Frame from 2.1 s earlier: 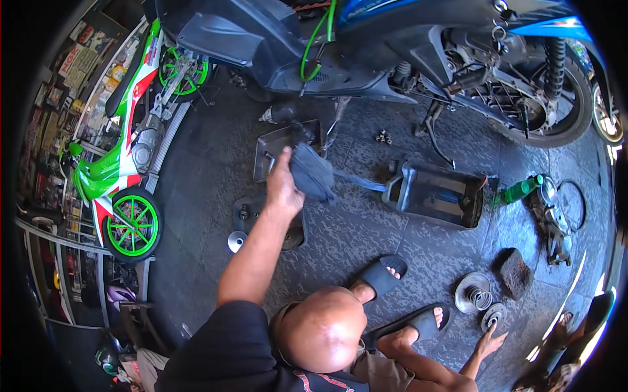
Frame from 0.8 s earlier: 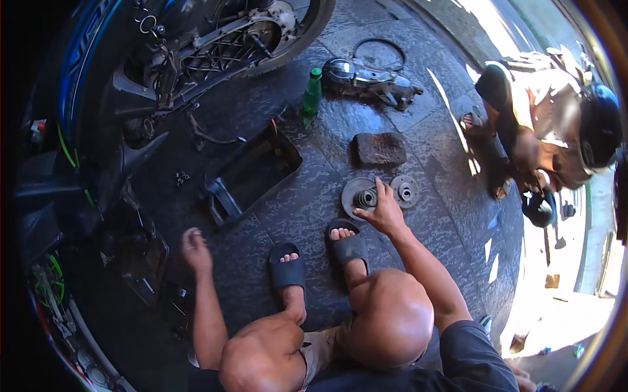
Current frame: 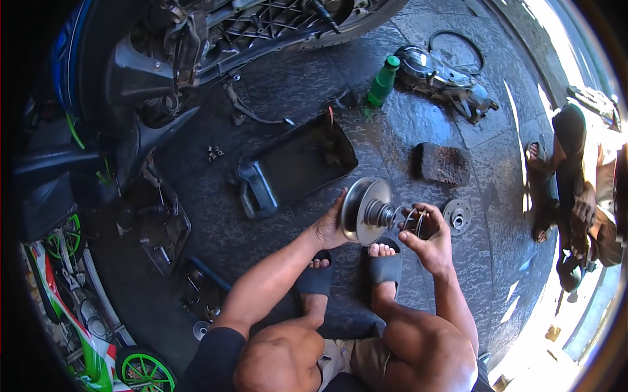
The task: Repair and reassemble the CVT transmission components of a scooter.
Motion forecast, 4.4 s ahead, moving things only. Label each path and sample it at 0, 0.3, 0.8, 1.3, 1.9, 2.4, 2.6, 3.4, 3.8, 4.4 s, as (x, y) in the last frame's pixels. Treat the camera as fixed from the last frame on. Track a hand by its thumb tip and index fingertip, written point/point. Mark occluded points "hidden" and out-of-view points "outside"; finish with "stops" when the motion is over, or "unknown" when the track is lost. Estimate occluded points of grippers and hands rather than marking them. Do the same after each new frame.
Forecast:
metal double-disc driven pulley: (367, 211) (342, 216) (340, 221) (339, 227) (329, 242) (304, 212) (322, 228) (317, 233) (324, 233) (331, 234)
coil spring with metal collar: (409, 220) (384, 231) (385, 234) (387, 241) (374, 245) (406, 235) (437, 245) (437, 230) stops
left hand: (339, 185)/(368, 197) (315, 195)/(353, 198) (327, 234)/(340, 183) (317, 208)/(351, 209) (315, 186)/(336, 221) (299, 146)/(326, 186) (322, 162)/(347, 204) (316, 184)/(342, 217) (314, 185)/(339, 213) (325, 191)/(357, 210)
right hand: (400, 235)/(413, 206) (377, 252)/(390, 216) (380, 247)/(382, 221) (375, 261)/(381, 225) (364, 260)/(363, 222) (388, 265)/(386, 238) (408, 259)/(407, 234) (417, 236)/(430, 225) (424, 255)/(442, 246) (349, 258)/(350, 220)

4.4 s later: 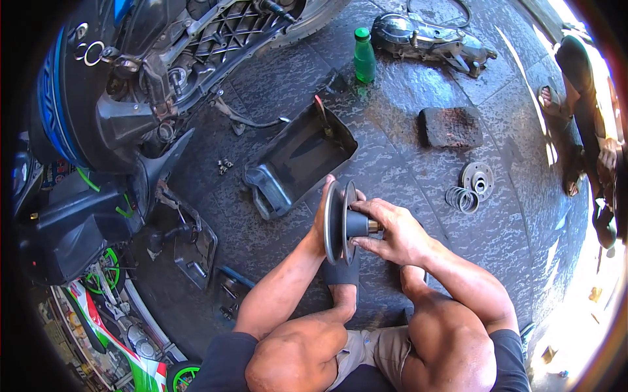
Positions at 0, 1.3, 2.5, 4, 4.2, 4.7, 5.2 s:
metal double-disc driven pulley: (341, 222) (359, 219) (286, 174) (292, 162) (293, 164) (299, 171) (301, 171)
small red-handled brush: (322, 110) (322, 110) (322, 110) (316, 169) (307, 171) (295, 158) (338, 156)
black cut-open jug wash tray: (300, 161) (300, 161) (313, 152) (319, 158) stops
left hand: (326, 180)/(363, 193) (347, 231)/(341, 175) (273, 169)/(284, 164) (267, 167)/(287, 156) (267, 167)/(288, 154) (274, 166)/(301, 160) (277, 165)/(301, 156)
right hand: (360, 245)/(354, 205) (369, 236)/(370, 209) (319, 129)/(334, 131) (330, 177)/(330, 173) (313, 186)/(309, 180) (298, 166)/(294, 161) (341, 158)/(342, 155)

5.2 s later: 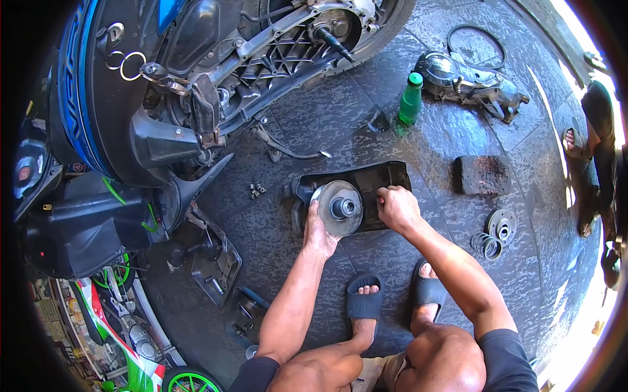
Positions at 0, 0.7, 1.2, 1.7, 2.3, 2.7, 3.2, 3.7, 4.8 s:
small red-handled brush: (380, 201) (347, 212) (368, 195) (362, 211) (353, 227) (357, 194) (352, 227) (358, 215) (366, 205)
left hand: (315, 199)/(338, 192) (313, 197)/(336, 192) (314, 198)/(337, 191) (308, 195)/(333, 190) (311, 195)/(334, 190) (318, 193)/(338, 190) (314, 194)/(340, 188) (310, 196)/(337, 191) (334, 192)/(351, 190)
right hand: (378, 198)/(379, 195) (342, 208)/(338, 202) (369, 194)/(368, 189) (364, 216)/(359, 210) (363, 224)/(358, 218) (359, 196)/(355, 192) (351, 225)/(348, 219) (348, 223)/(346, 220) (368, 204)/(366, 202)

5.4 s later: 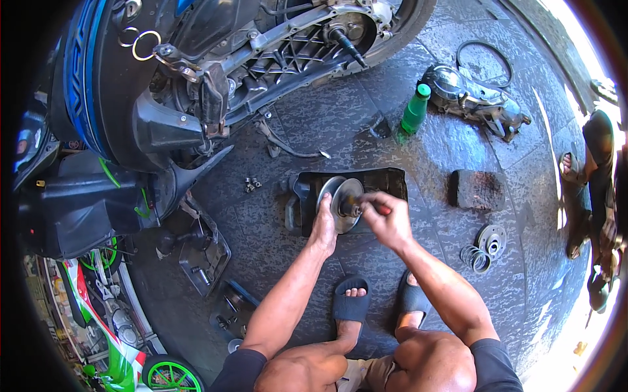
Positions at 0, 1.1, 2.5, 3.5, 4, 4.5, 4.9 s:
metal double-disc driven pulley: (341, 204) (339, 202) (337, 202) (337, 203) (336, 203) (356, 204) (357, 205)
small red-handled brush: (369, 206) (361, 208) (362, 208) (363, 195) (364, 219) (390, 212) (385, 223)
left hand: (325, 193)/(345, 190) (324, 191)/(340, 192) (316, 189)/(337, 187) (319, 189)/(337, 187) (316, 191)/(334, 189) (348, 214)/(357, 202) (347, 214)/(337, 200)
right hand: (366, 205)/(363, 200) (360, 210)/(359, 206) (362, 213)/(357, 206) (362, 202)/(358, 195) (369, 221)/(365, 214) (390, 218)/(386, 210) (384, 227)/(380, 219)

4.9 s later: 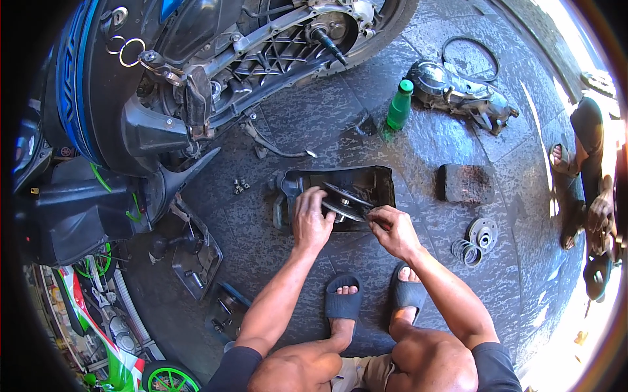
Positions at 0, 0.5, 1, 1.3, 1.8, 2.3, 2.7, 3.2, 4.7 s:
small red-handled brush: (373, 220) (360, 231) (362, 230) (366, 230) (365, 230) (364, 227) (358, 221) (347, 202) (367, 225)
left hand: (335, 212)/(324, 198) (338, 215)/(329, 206) (345, 215)/(334, 198) (351, 213)/(343, 205) (353, 216)/(349, 204) (346, 208)/(340, 199) (345, 205)/(337, 192) (348, 207)/(342, 197) (350, 209)/(345, 203)
right hand: (371, 224)/(368, 215) (360, 233)/(356, 224) (358, 230)/(355, 219) (364, 234)/(360, 224) (361, 229)/(357, 220) (361, 227)/(358, 219) (356, 221)/(354, 213) (359, 220)/(353, 210) (362, 222)/(358, 214)

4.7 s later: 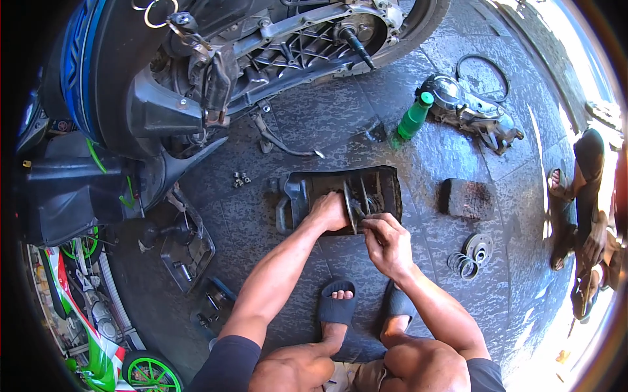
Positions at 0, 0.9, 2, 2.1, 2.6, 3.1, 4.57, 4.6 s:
metal double-disc driven pulley: (357, 203) (354, 199) (359, 197) (359, 197) (360, 195) (358, 199) (328, 194) (327, 194)
small red-handled brush: (373, 232) (374, 232) (379, 225) (380, 225) (382, 224) (382, 221) (360, 215) (359, 215)
left hand: (352, 214)/(348, 207) (359, 212)/(354, 205) (355, 217)/(346, 208) (361, 216)/(357, 205) (363, 212)/(356, 200) (351, 211)/(345, 208) (336, 207)/(325, 208) (336, 208)/(326, 209)
right hand: (368, 228)/(366, 220) (371, 232)/(370, 224) (376, 225)/(373, 218) (377, 223)/(375, 217) (377, 220)/(374, 214) (381, 222)/(379, 218) (356, 216)/(353, 206) (356, 216)/(352, 206)

